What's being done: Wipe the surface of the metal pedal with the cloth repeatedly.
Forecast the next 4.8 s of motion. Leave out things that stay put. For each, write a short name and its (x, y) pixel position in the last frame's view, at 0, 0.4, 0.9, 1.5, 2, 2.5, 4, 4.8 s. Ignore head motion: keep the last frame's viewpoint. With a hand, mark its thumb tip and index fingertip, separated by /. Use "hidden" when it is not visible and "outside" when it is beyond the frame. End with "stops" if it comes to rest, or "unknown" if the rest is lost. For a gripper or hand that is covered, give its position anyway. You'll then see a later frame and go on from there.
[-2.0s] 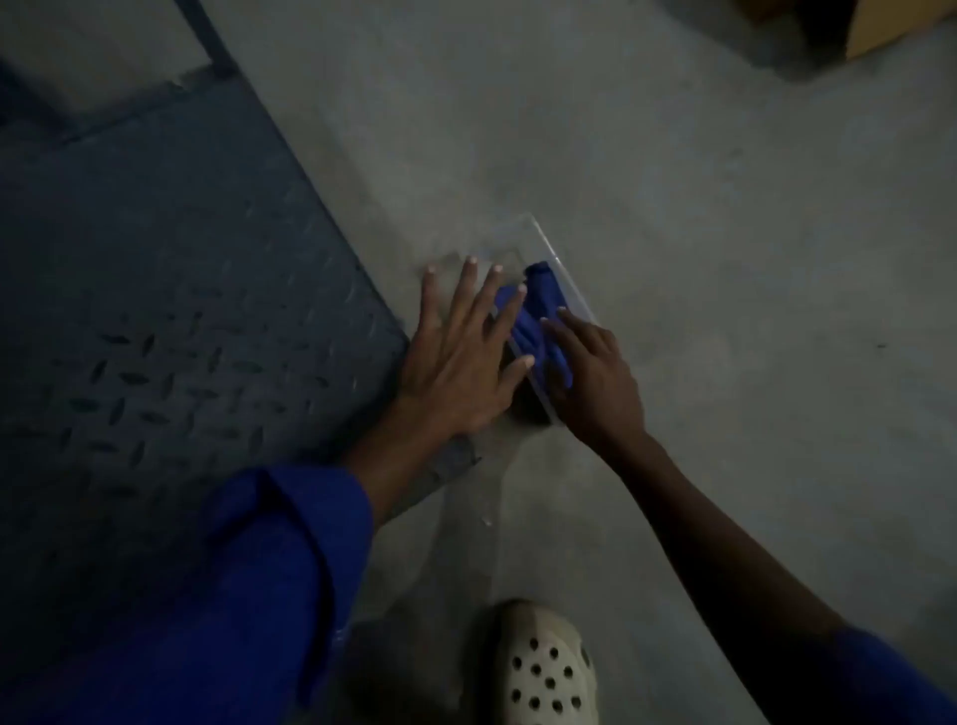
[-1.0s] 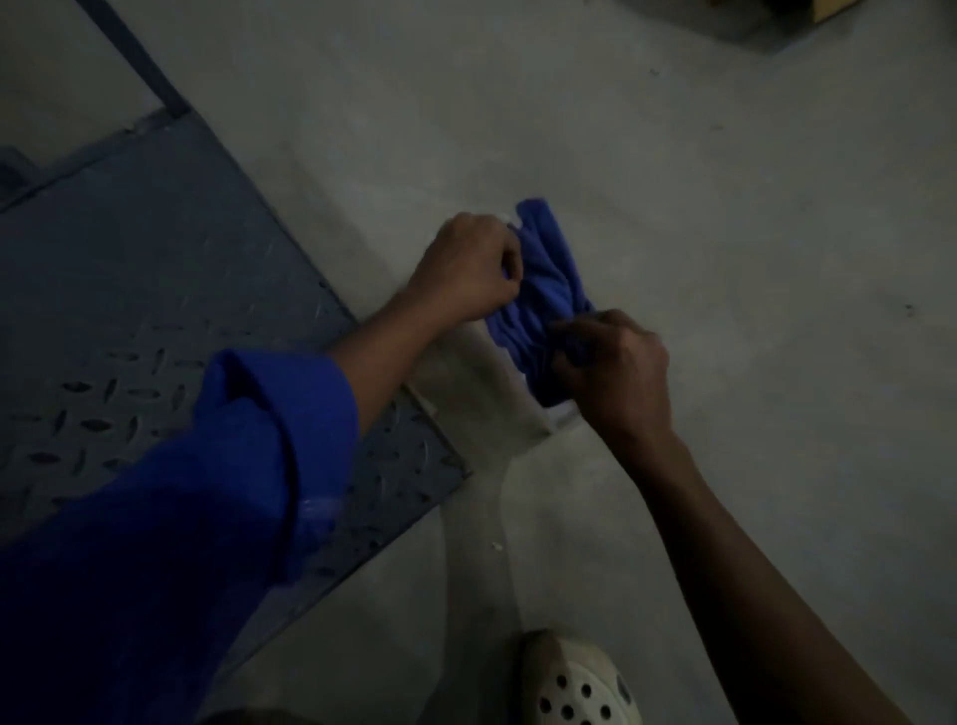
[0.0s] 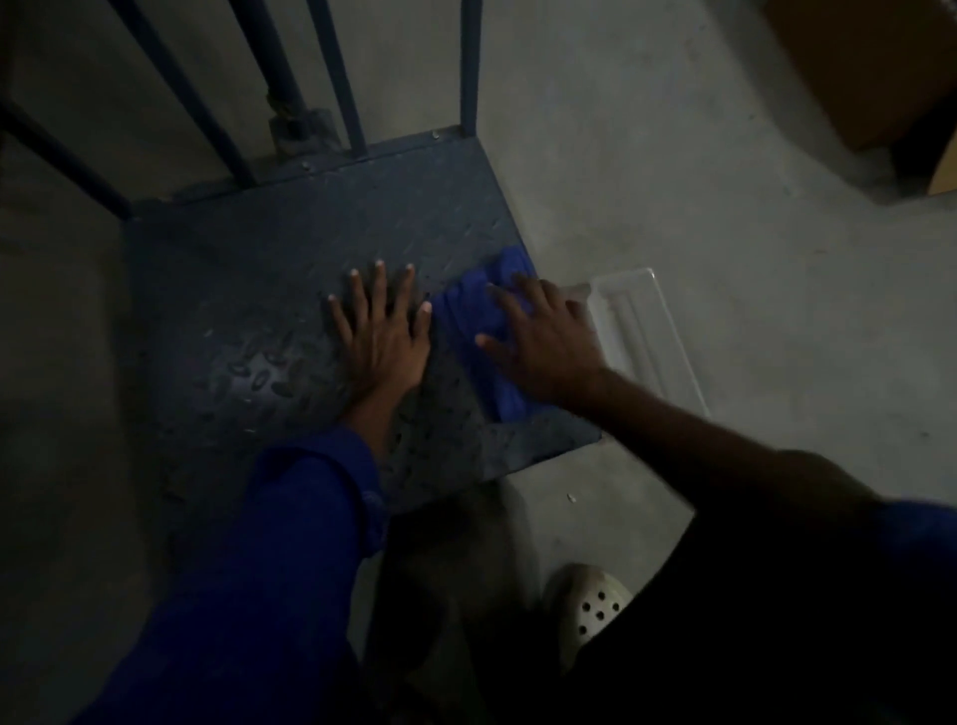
blue cloth: (498, 332) (498, 321) (476, 237) (427, 209) (456, 248) (476, 286) (532, 338) (534, 358)
left hand: (423, 301)/(401, 263) (410, 297)/(385, 261) (392, 225)/(362, 188) (379, 228)/(351, 192) (376, 223)/(351, 193) (391, 267)/(356, 231) (405, 345)/(371, 305) (404, 340)/(371, 300)
right hand: (483, 331)/(498, 281) (477, 318)/(489, 280) (447, 225)/(464, 183) (399, 199)/(411, 158) (432, 237)/(437, 195) (451, 278)/(453, 233) (515, 309)/(540, 275) (519, 326)/(546, 294)

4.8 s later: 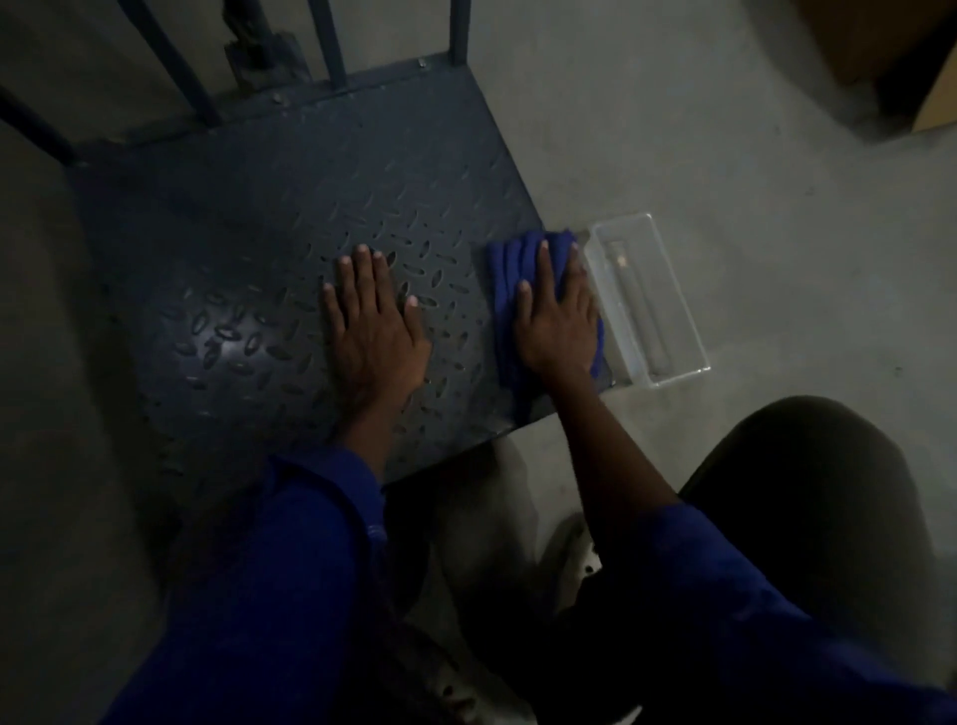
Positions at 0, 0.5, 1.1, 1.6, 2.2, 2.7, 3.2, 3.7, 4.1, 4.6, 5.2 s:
blue cloth: (541, 306) (443, 216) (459, 191) (465, 158) (427, 183) (442, 135) (452, 234) (499, 280) (540, 311) (513, 367) (519, 327)
left hand: (406, 292)/(367, 251) (372, 229)/(338, 184) (353, 221)/(300, 180) (350, 219)/(302, 181) (346, 221)/(303, 182) (347, 222)/(303, 179) (349, 220)/(308, 183) (354, 223)/(308, 182) (403, 329)/(356, 290) (384, 364)/(345, 324) (368, 325)/(333, 284)
right hand: (527, 273)/(553, 239) (421, 203)/(432, 158) (437, 176)/(447, 132) (441, 132)/(459, 91) (411, 196)/(383, 153) (419, 131)/(414, 89) (426, 240)/(417, 191) (479, 268)/(484, 221) (519, 291)/(531, 246) (484, 352)/(500, 303) (496, 308)/(513, 266)

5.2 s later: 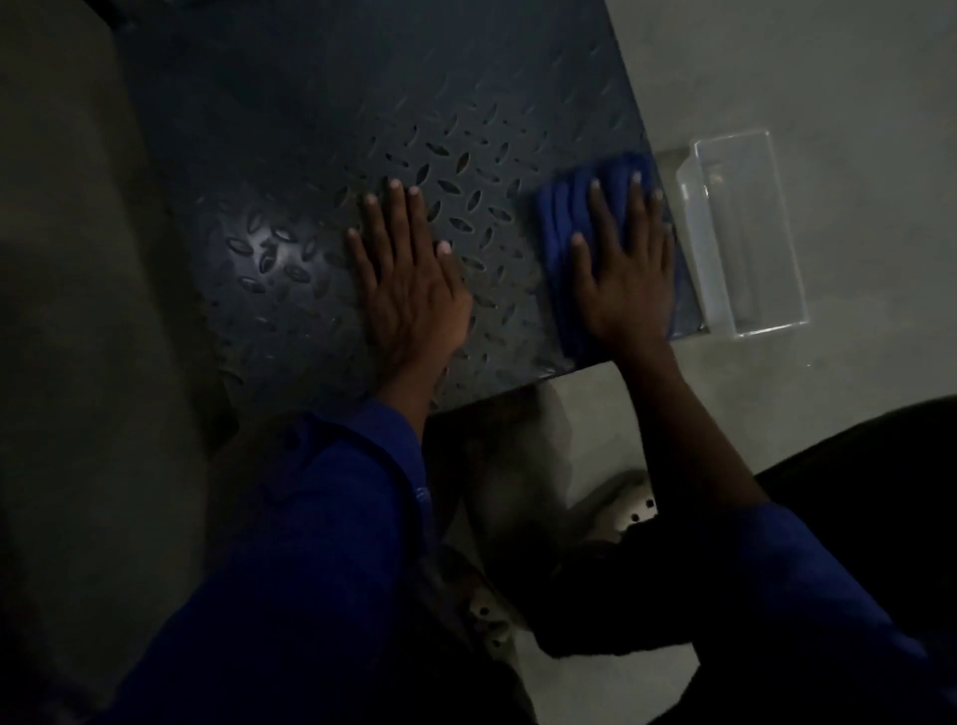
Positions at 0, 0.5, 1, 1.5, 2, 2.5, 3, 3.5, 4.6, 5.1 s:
blue cloth: (604, 254) (520, 137) (470, 121) (494, 122) (452, 51) (483, 108) (577, 127) (557, 187) (459, 327) (482, 316)
left hand: (435, 238)/(399, 187) (422, 150)/(389, 91) (405, 116)/(366, 53) (397, 89)/(356, 27) (395, 83)/(348, 30) (393, 83)/(349, 27) (390, 199)/(351, 156) (408, 234)/(361, 191) (373, 315)/(333, 266) (375, 298)/(326, 250)
right hand: (581, 229)/(606, 179) (490, 117)/(508, 61) (441, 105)/(441, 45) (465, 111)/(460, 51) (428, 34)/outside (458, 90)/(453, 29) (547, 101)/(571, 44) (518, 161)/(544, 104) (428, 327)/(444, 262) (456, 315)/(469, 250)

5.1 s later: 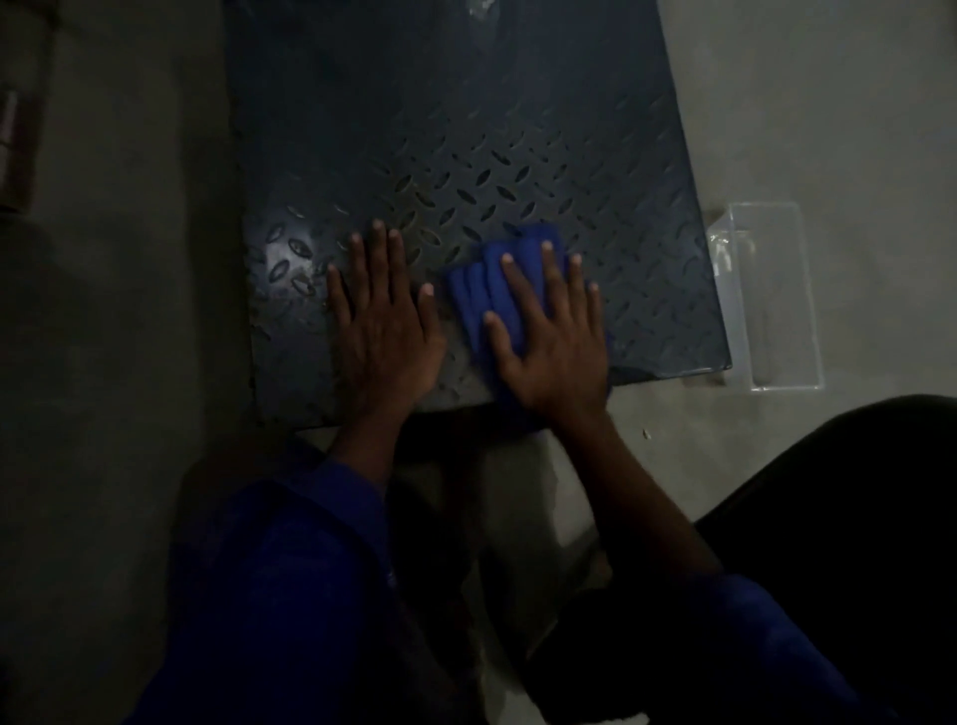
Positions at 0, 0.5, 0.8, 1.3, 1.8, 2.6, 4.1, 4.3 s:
blue cloth: (520, 317) (584, 246) (526, 225) (510, 134) (533, 64) (523, 180) (535, 306) (444, 272)
left hand: (419, 282)/(381, 229) (428, 185)/(387, 131) (436, 146)/(388, 87) (425, 121)/(388, 64) (423, 122)/(387, 64) (423, 126)/(388, 73) (364, 261)/(354, 207) (370, 253)/(349, 201)
right hand: (496, 310)/(519, 252) (556, 217)/(591, 171) (500, 214)/(521, 157) (485, 126)/(486, 71) (502, 42)/outside (492, 160)/(513, 106) (514, 279)/(544, 235) (414, 252)/(437, 198)

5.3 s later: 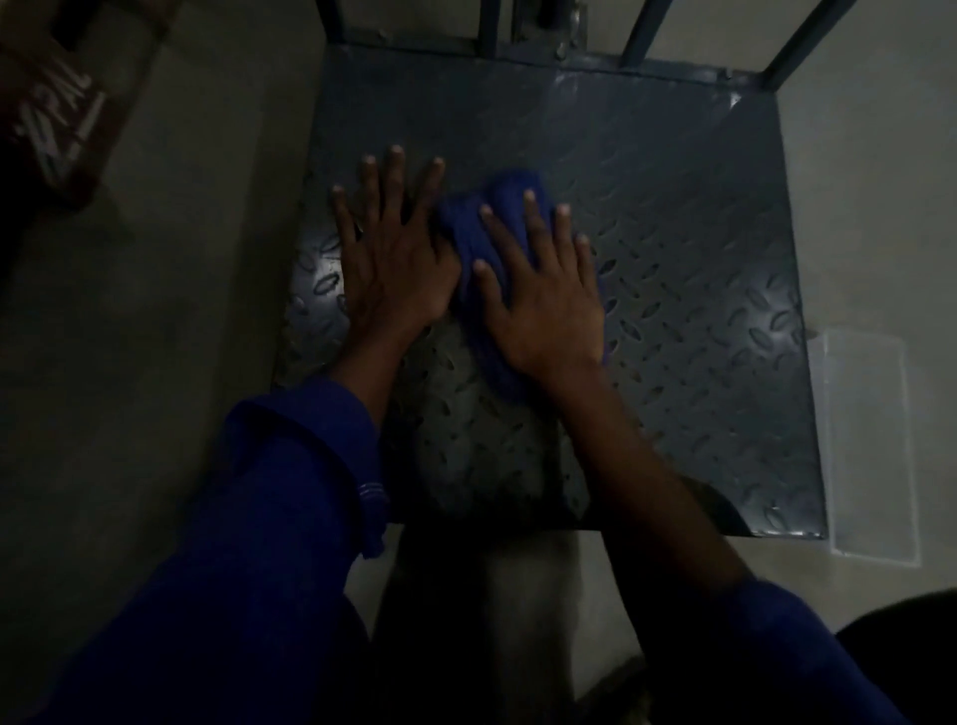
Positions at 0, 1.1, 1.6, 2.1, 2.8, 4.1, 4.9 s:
blue cloth: (517, 278) (511, 225) (529, 156) (474, 177) (478, 213) (350, 148) (419, 130)
left hand: (440, 213)/(426, 150) (439, 215)/(421, 160) (439, 209)/(416, 156) (424, 208)/(393, 154) (384, 254)/(341, 195) stops
right hand: (486, 258)/(501, 203) (480, 216)/(462, 167) (497, 130)/(500, 90) (439, 156)/(448, 102) (447, 197)/(461, 144) (312, 147)/(296, 101) (374, 114)/(397, 61)

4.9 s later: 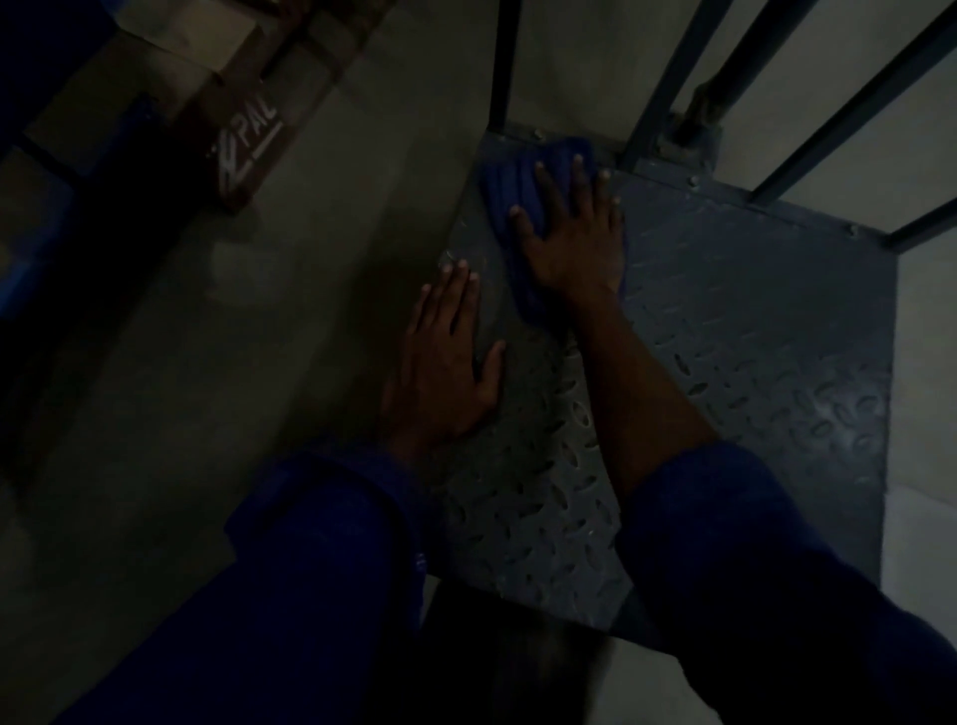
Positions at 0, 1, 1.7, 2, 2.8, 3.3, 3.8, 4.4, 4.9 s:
blue cloth: (550, 224) (563, 330) (507, 359) (456, 416) (431, 437) (528, 453) (489, 423) (500, 411) (371, 484)
left hand: (493, 332)/(465, 271) (469, 418)/(421, 347) (455, 457)/(399, 383) (452, 479)/(392, 404) (434, 518)/(378, 444) (437, 530)/(391, 450) (346, 586)/(348, 538) (451, 662)/(465, 582) (463, 652)/(466, 587)
right hand: (517, 207)/(546, 163) (530, 310)/(565, 259) (475, 351)/(483, 288) (426, 425)/(418, 360) (397, 437)/(400, 374) (506, 446)/(525, 384) (455, 413)/(477, 354) (468, 409)/(488, 346) (347, 507)/(336, 442)

